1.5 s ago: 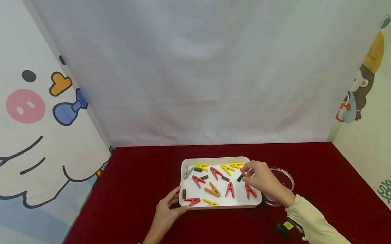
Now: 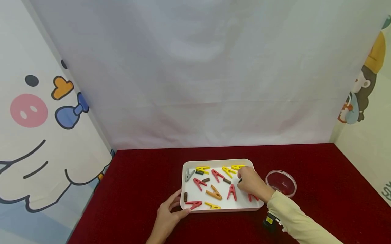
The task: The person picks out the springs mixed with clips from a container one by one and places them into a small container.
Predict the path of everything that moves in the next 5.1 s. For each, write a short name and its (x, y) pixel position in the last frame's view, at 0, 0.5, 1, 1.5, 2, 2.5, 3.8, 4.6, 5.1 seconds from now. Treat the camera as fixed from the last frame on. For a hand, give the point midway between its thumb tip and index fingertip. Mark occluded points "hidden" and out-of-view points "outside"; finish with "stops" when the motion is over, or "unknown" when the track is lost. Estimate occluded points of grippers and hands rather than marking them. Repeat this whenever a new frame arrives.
dark green spring: (240, 180) (239, 181) (237, 182) (236, 180) (238, 181) (242, 181) (252, 184) (261, 182) (265, 181)
right hand: (235, 179) (236, 180) (233, 180) (231, 178) (233, 178) (236, 178) (245, 181) (253, 179) (258, 179)

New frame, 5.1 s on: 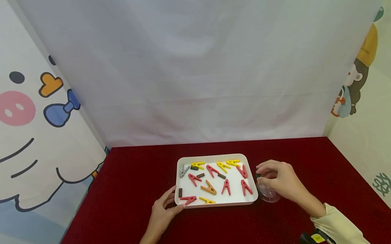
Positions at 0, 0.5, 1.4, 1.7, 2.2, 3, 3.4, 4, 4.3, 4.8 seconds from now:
dark green spring: (258, 176) (263, 176) (268, 177) (268, 177) (268, 178) (267, 179) hidden hidden hidden hidden
right hand: (252, 174) (256, 174) (261, 174) (261, 174) (262, 175) (259, 174) (255, 172) (247, 172) (245, 171) (239, 171)

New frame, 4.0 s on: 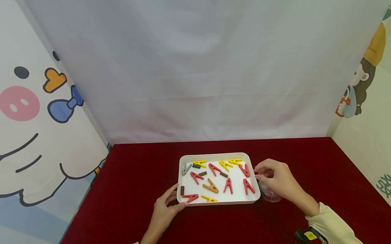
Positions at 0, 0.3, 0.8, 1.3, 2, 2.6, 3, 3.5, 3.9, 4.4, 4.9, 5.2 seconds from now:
right hand: (249, 171) (247, 170) (242, 170) (235, 171) (229, 170) (225, 171) (223, 171) (220, 171) stops

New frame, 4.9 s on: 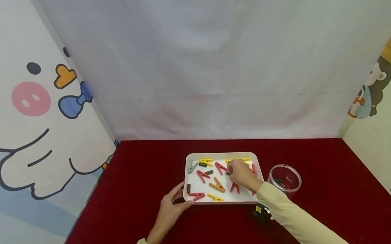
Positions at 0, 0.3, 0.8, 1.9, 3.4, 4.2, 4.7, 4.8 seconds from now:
brown spring: (229, 174) (229, 174) (230, 173) (235, 175) (243, 181) (252, 181) (255, 182) (256, 182)
right hand: (226, 172) (226, 172) (228, 171) (231, 174) (239, 179) (248, 179) (251, 180) (251, 180)

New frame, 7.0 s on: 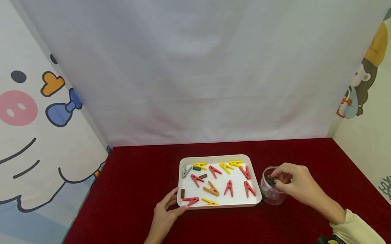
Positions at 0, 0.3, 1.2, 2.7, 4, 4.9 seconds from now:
right hand: (268, 177) (269, 177) (266, 176) (235, 176) (218, 176) (214, 177)

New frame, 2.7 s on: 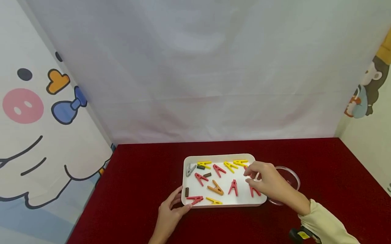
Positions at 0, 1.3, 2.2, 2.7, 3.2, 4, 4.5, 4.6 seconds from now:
right hand: (240, 176) (223, 175) (218, 176) (215, 175) (211, 172) (206, 171) stops

